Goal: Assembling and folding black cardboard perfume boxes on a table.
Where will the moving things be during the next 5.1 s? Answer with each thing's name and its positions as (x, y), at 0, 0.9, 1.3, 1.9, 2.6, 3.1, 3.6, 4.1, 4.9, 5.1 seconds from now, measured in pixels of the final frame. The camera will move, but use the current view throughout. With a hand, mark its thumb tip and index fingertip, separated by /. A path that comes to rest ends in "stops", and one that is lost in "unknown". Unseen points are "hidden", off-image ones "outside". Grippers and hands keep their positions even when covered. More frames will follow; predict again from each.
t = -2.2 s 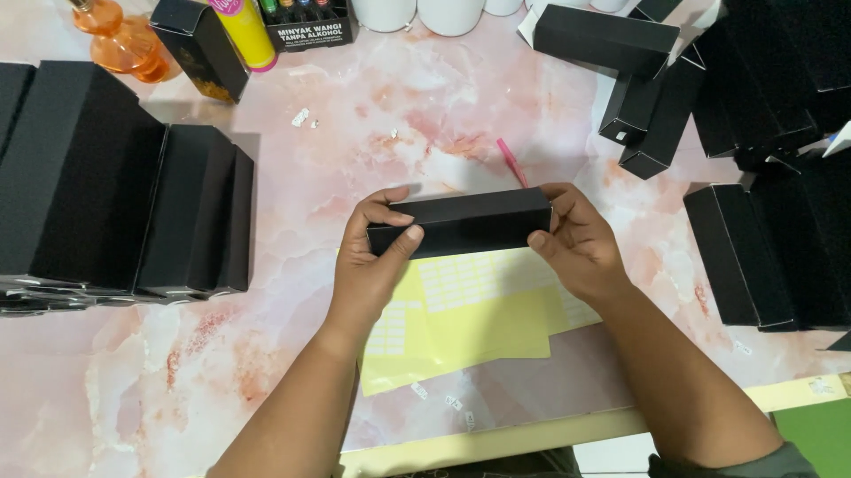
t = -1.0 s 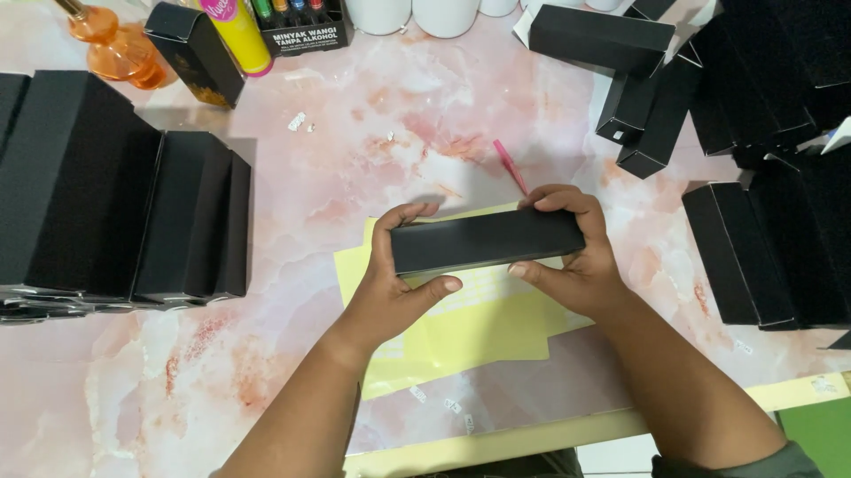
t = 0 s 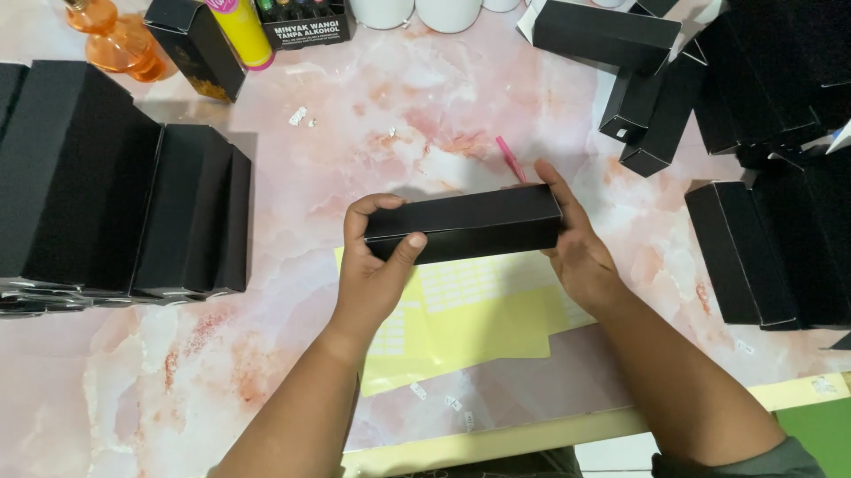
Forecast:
long black cardboard box: (463, 224) (454, 212) (471, 215) (480, 204) (483, 203) (503, 216) (515, 235) (477, 232) (499, 258) (518, 263)
left hand: (417, 234)/(393, 207) (402, 224)/(384, 210) (404, 228)/(402, 218) (393, 220)/(378, 196) (397, 223)/(370, 192) (420, 240)/(420, 222) (438, 263)/(437, 258) (444, 262)/(444, 240) (442, 255)/(448, 243) (493, 302)/(452, 223)
right hand: (569, 233)/(546, 166) (548, 227)/(553, 208) (559, 221)/(565, 188) (575, 206)/(576, 183) (580, 194)/(579, 174) (592, 183)/(583, 164) (588, 176)/(578, 165) (560, 199)/(547, 193) (603, 247)/(545, 240) (642, 212)/(558, 231)

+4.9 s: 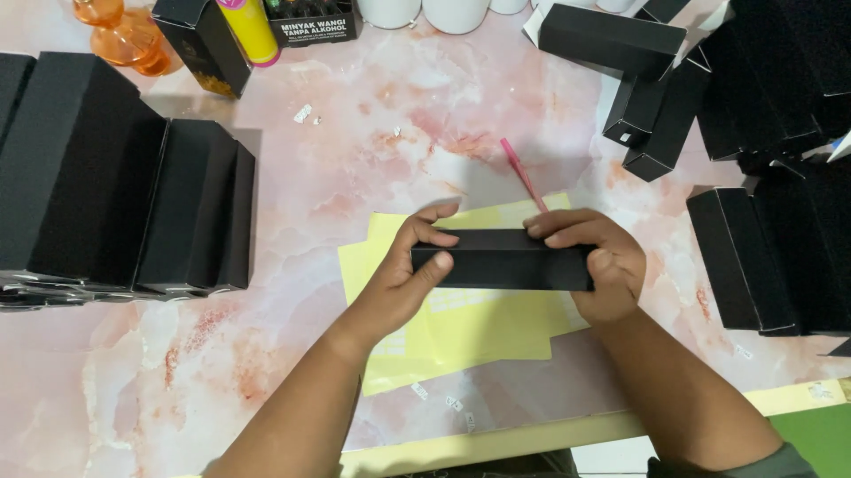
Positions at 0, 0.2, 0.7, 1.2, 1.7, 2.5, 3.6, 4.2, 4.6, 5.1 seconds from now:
long black cardboard box: (503, 259) (522, 263) (496, 245) (480, 230) (490, 237) (443, 251) (423, 196) (420, 184) (411, 188) (424, 196)
pink pen: (531, 190) (531, 190) (531, 190) (531, 190) (531, 190) (531, 190) (523, 193) (621, 195) (543, 256) (546, 259)
left hand: (446, 255)/(452, 243) (497, 302)/(456, 223) (459, 274)/(403, 197) (436, 240)/(413, 220) (460, 270)/(429, 223) (466, 293)/(463, 265) (438, 246)/(414, 205) (432, 239)/(404, 196) stops
right hand: (607, 249)/(549, 242) (646, 215)/(562, 232) (562, 253)/(552, 217) (541, 257)/(564, 189) (558, 248)/(572, 190) (542, 225)/(530, 188) (546, 225)/(550, 223) (556, 217)/(564, 213) (515, 247)/(523, 217) (513, 255)/(510, 213)

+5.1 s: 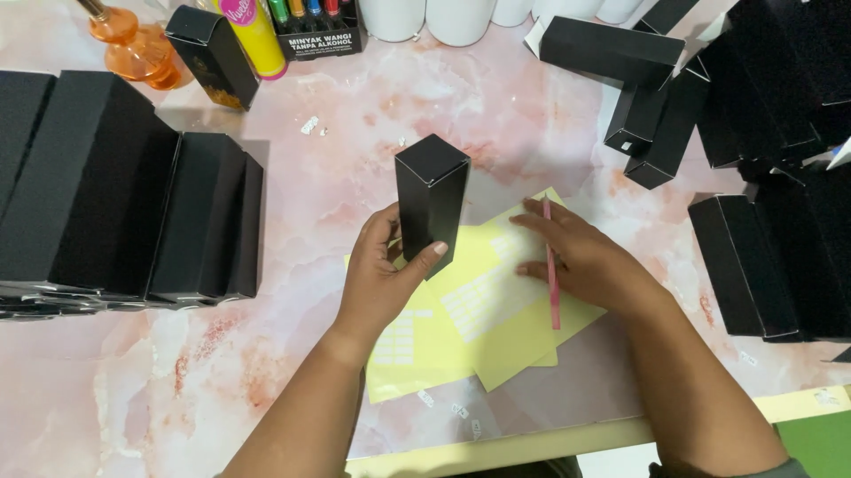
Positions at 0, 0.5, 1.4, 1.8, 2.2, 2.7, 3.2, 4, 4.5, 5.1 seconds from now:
long black cardboard box: (431, 203) (437, 225) stops
pink pen: (552, 264) (606, 196) (551, 211) (551, 214) (555, 208) (554, 208) (555, 208) (558, 202) (559, 205) (567, 167)
left hand: (440, 246)/(417, 207) (433, 272)/(426, 219) stops
right hand: (518, 260)/(515, 219) (539, 188)/(531, 219) (487, 218)/(506, 239) (490, 221)/(504, 241) (494, 217)/(508, 239) (490, 217)/(506, 237) (492, 215)/(508, 236) (493, 211)/(512, 235) (496, 212)/(514, 234) (533, 195)/(559, 223)

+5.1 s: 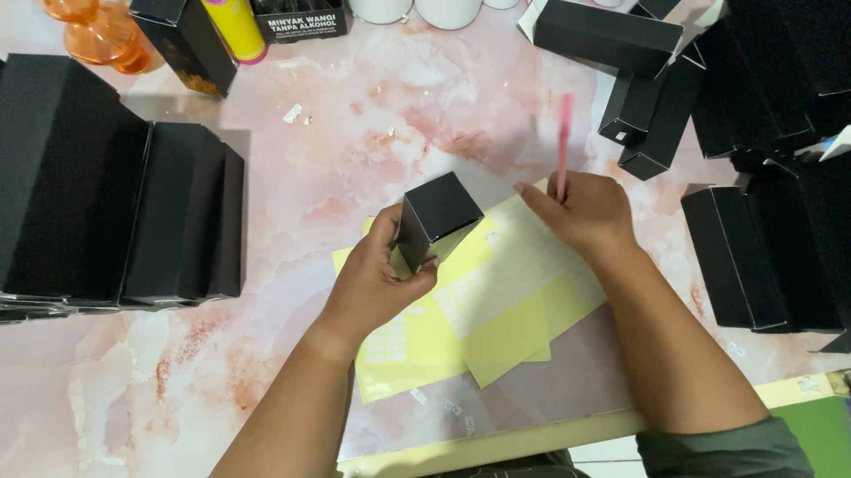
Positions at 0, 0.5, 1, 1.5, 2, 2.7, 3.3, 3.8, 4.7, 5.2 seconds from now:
pink pen: (564, 159) (529, 189) (537, 196) stops
small white label sticker: (492, 238) (492, 238) hidden hidden hidden hidden hidden hidden (487, 283) (489, 308)
left hand: (431, 275)/(421, 217) (435, 278)/(423, 218) (437, 276)/(426, 215) (439, 276)/(427, 216) (439, 275)/(428, 217) (442, 275)/(429, 216) (436, 275)/(423, 217) (456, 280)/(369, 175) (486, 310)/(477, 278) (479, 299)/(485, 291)
right hand: (528, 188)/(554, 217) (534, 192)/(543, 191) (502, 235)/(494, 225) (506, 235)/(495, 229) (506, 236)/(497, 234) (510, 235)/(498, 237) (497, 241)/(493, 230) (503, 226)/(504, 224) (519, 327)/(536, 304) (508, 314)/(502, 304)

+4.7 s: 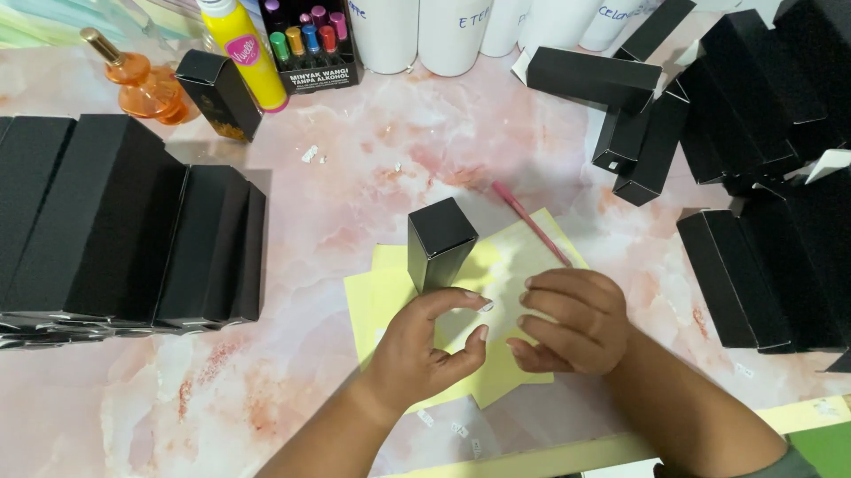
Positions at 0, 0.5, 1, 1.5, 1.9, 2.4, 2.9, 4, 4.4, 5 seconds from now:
long black cardboard box: (440, 244) (440, 244) (440, 244) (440, 244) (440, 244) (394, 234) (403, 241) (507, 275) (534, 266) (499, 237)
small white label sticker: (487, 307) (488, 330) (490, 331) (485, 340) (504, 299) (468, 304) (487, 282) hidden hidden (433, 267)
left hand: (482, 329)/(473, 299) (476, 319)/(479, 310) (485, 332)/(465, 318) (472, 336)/(469, 329) (438, 303)/(393, 221) (414, 264)/(400, 240) (428, 274)/(409, 244) (493, 371)/(461, 239) (489, 336)/(488, 262) (450, 286)/(442, 235)
right hand: (513, 345)/(528, 323) (503, 333)/(497, 323) (506, 336)/(505, 329) (499, 343)/(495, 337) (515, 308)/(511, 300) (481, 302)/(475, 301) (488, 287)/(488, 286) (542, 209)/(540, 190) (583, 186)/(588, 198) (582, 178)/(546, 174)

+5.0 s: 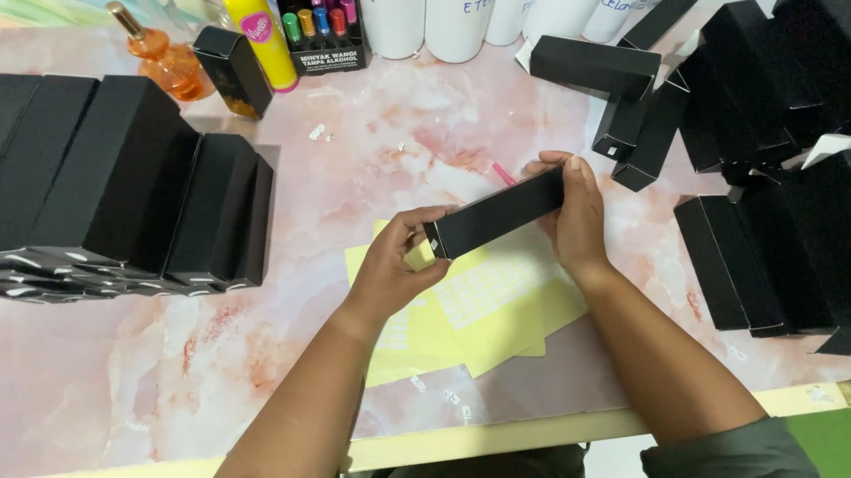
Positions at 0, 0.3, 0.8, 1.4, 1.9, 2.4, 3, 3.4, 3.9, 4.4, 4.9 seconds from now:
long black cardboard box: (497, 215) (488, 203) (344, 127) (212, 191) (202, 201) stops
small white label sticker: (433, 244) (422, 227) hidden hidden hidden hidden hidden hidden hidden hidden hidden
long black cardboard box: (711, 263) (711, 263) (711, 263) (711, 263) (711, 263) (711, 263) (711, 263) (711, 263) (711, 263) (724, 240) (673, 261)
left hand: (449, 262)/(442, 212) (426, 240)/(413, 192) (328, 260)/(274, 232) (264, 306)/(217, 296) (276, 309)/(211, 288) (270, 301)/(221, 287) (409, 259)/(410, 230) (422, 225)/(429, 219) (421, 226)/(426, 214) (697, 213)/(670, 180) (691, 240)/(665, 191)
right hand: (580, 160)/(545, 157) (563, 161)/(568, 163) (404, 36)/(403, 43) (219, 130)/(220, 92) (215, 150)/(218, 105) (217, 146)/(223, 104) (349, 164)/(334, 128) (451, 263)/(446, 238) (457, 273)/(448, 246) (677, 275)/(727, 237) (686, 315)/(694, 281)

